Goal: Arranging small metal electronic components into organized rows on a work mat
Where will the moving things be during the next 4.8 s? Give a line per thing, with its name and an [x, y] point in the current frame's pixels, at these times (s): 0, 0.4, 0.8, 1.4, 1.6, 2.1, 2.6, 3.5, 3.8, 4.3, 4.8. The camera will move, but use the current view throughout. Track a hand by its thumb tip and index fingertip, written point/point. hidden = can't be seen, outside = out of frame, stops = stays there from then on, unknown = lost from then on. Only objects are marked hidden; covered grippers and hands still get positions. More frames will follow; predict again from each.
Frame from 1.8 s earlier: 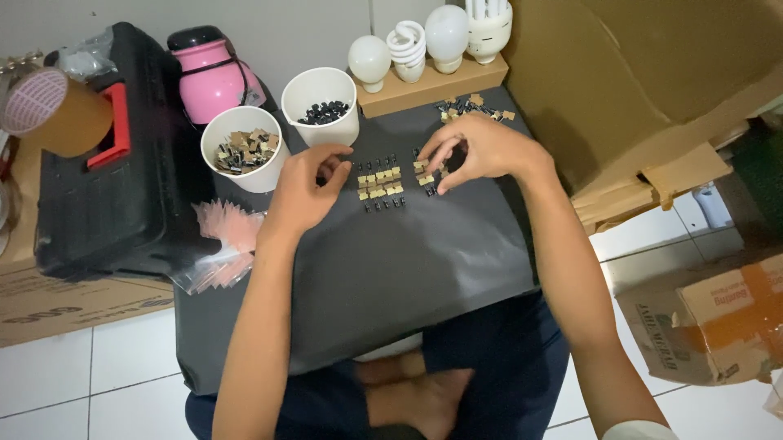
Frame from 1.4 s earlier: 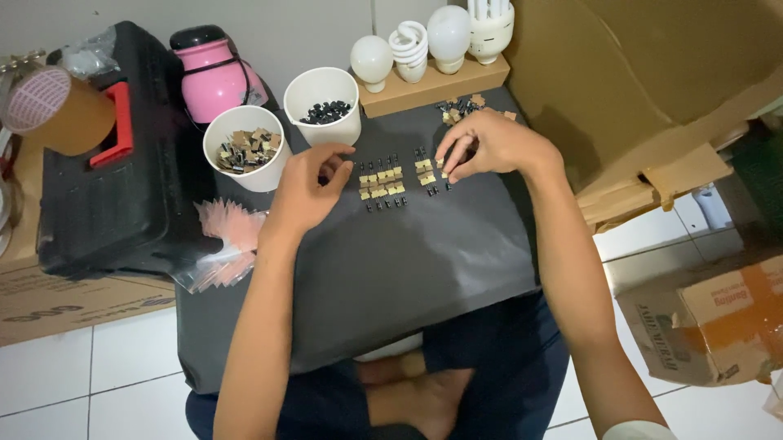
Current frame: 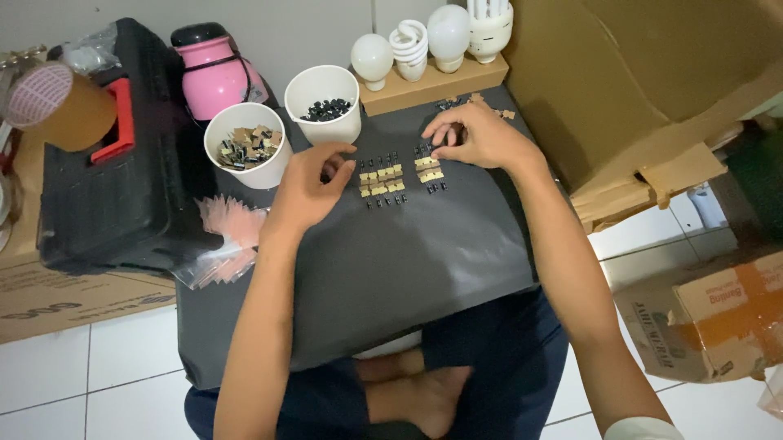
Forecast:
small brass component with black pin: hidden hidden hidden hidden hidden [447, 122] [445, 141] [445, 159] stops
right hand: [435, 158]/[427, 140] [453, 109]/[452, 104] [448, 118]/[450, 106] [444, 119]/[446, 109] [445, 121]/[445, 109] [452, 116]/[452, 107] [444, 145]/[442, 128] [438, 152]/[432, 135] [442, 146]/[437, 124] [451, 132]/[450, 109] [461, 132]/[451, 117]

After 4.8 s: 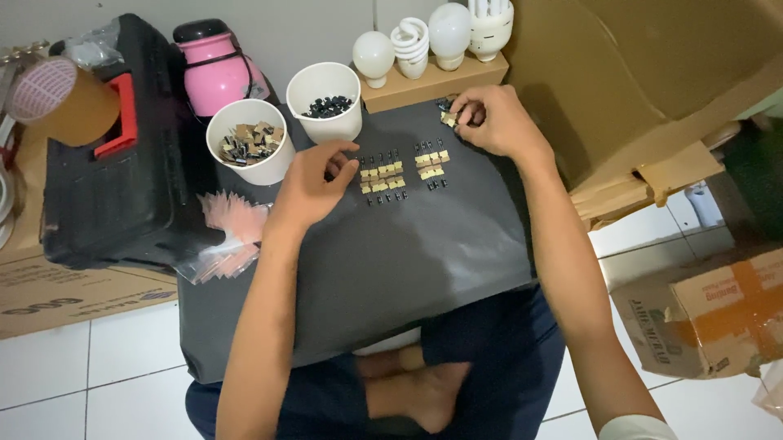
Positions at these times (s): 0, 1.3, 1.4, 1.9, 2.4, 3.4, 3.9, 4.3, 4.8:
small brass component with black pin: [458, 125] [454, 169] [452, 169] stops
small brass component with black pin: hidden hidden hidden hidden [447, 117] [448, 118] [454, 144] [455, 151] [457, 151]
right hand: [462, 130]/[452, 115] [454, 168]/[451, 168] [453, 170]/[449, 169] [452, 151]/[450, 148] [447, 119]/[450, 101] [446, 115]/[447, 112] [457, 134]/[446, 123] [458, 141]/[448, 133] [458, 144]/[444, 126]

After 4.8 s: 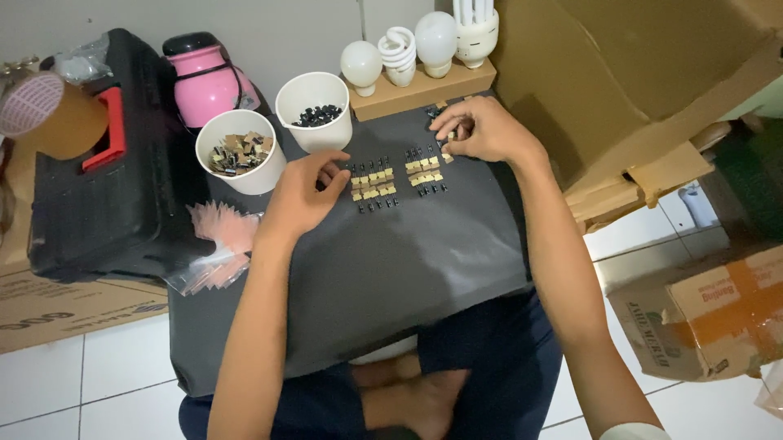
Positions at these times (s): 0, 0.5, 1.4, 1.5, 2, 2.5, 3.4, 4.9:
right hand: [447, 150]/[434, 133] [442, 153]/[433, 135] [464, 110]/[461, 103] [460, 110]/[458, 101] [432, 121]/[434, 103] [435, 123]/[429, 118] [440, 100]/[437, 96] [439, 98]/[439, 104]

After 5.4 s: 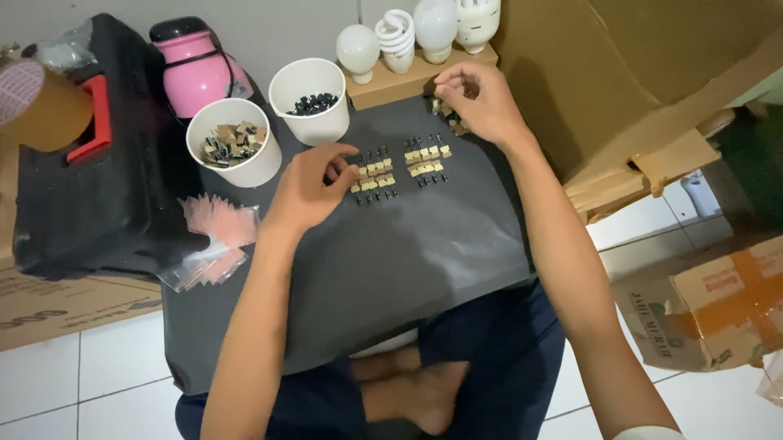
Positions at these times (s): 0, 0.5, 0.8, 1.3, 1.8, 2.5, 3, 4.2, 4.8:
small brass component with black pin: [437, 105] [436, 103] [435, 103] [437, 104] [437, 104] [435, 104] [436, 113] [433, 124] [438, 141]
right hand: [440, 87]/[437, 86] [437, 91]/[430, 91] [438, 87]/[430, 89] [436, 99]/[436, 99] [444, 106]/[431, 98] [440, 107]/[430, 97] [433, 114]/[436, 101] [431, 126]/[427, 108] [435, 139]/[425, 112]

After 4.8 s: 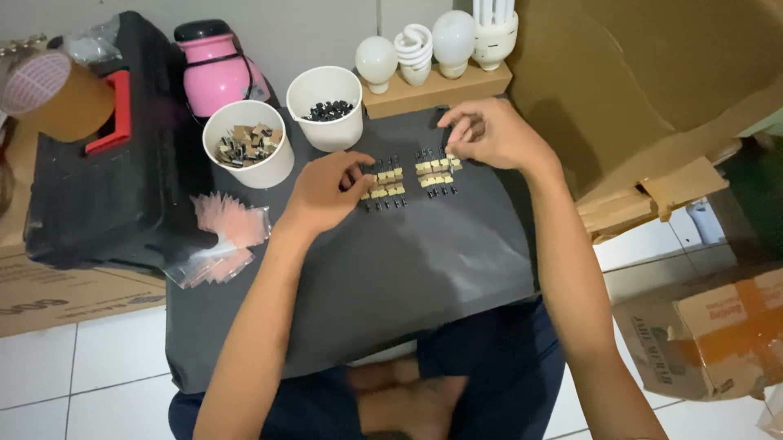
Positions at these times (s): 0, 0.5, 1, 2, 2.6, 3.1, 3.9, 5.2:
small brass component with black pin: [450, 154] [460, 179] stops
small brass component with black pin: hidden hidden hidden hidden hidden hidden [454, 124] [463, 141]
left hand: [368, 176]/[373, 163] [367, 178]/[371, 163] [364, 176]/[366, 161] [359, 174]/[367, 160] [361, 175]/[365, 160] [354, 170]/[360, 153] stops
right hand: [449, 152]/[440, 126] [458, 159]/[447, 130] [475, 130]/[469, 115] [459, 119]/[449, 108] [461, 115]/[451, 107] [469, 108]/[457, 102] [456, 125]/[459, 118] [475, 151]/[468, 144]

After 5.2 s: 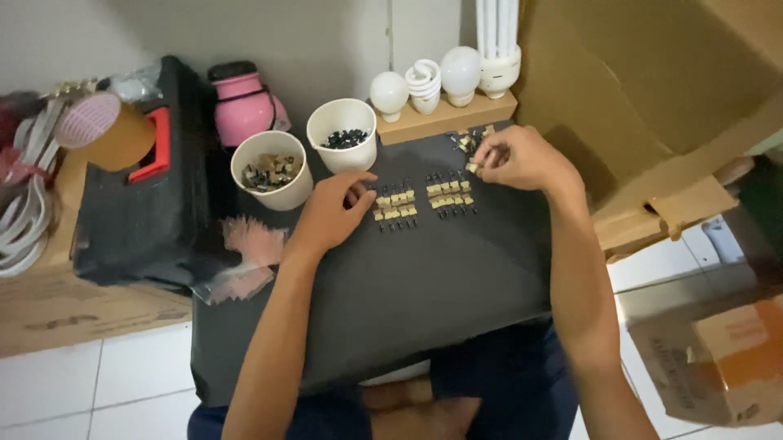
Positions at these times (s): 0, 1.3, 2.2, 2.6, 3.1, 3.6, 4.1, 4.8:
small brass component with black pin: [472, 166] [492, 208] stops
small brass component with black pin: hidden hidden hidden hidden [479, 144] [499, 138] [482, 189] [488, 196]
right hand: [484, 175]/[477, 169] [491, 220]/[491, 208] [474, 147]/[477, 138] [475, 148]/[477, 126] [475, 148]/[479, 139] [501, 132]/[491, 128] [476, 190]/[484, 182] [485, 192]/[475, 178]

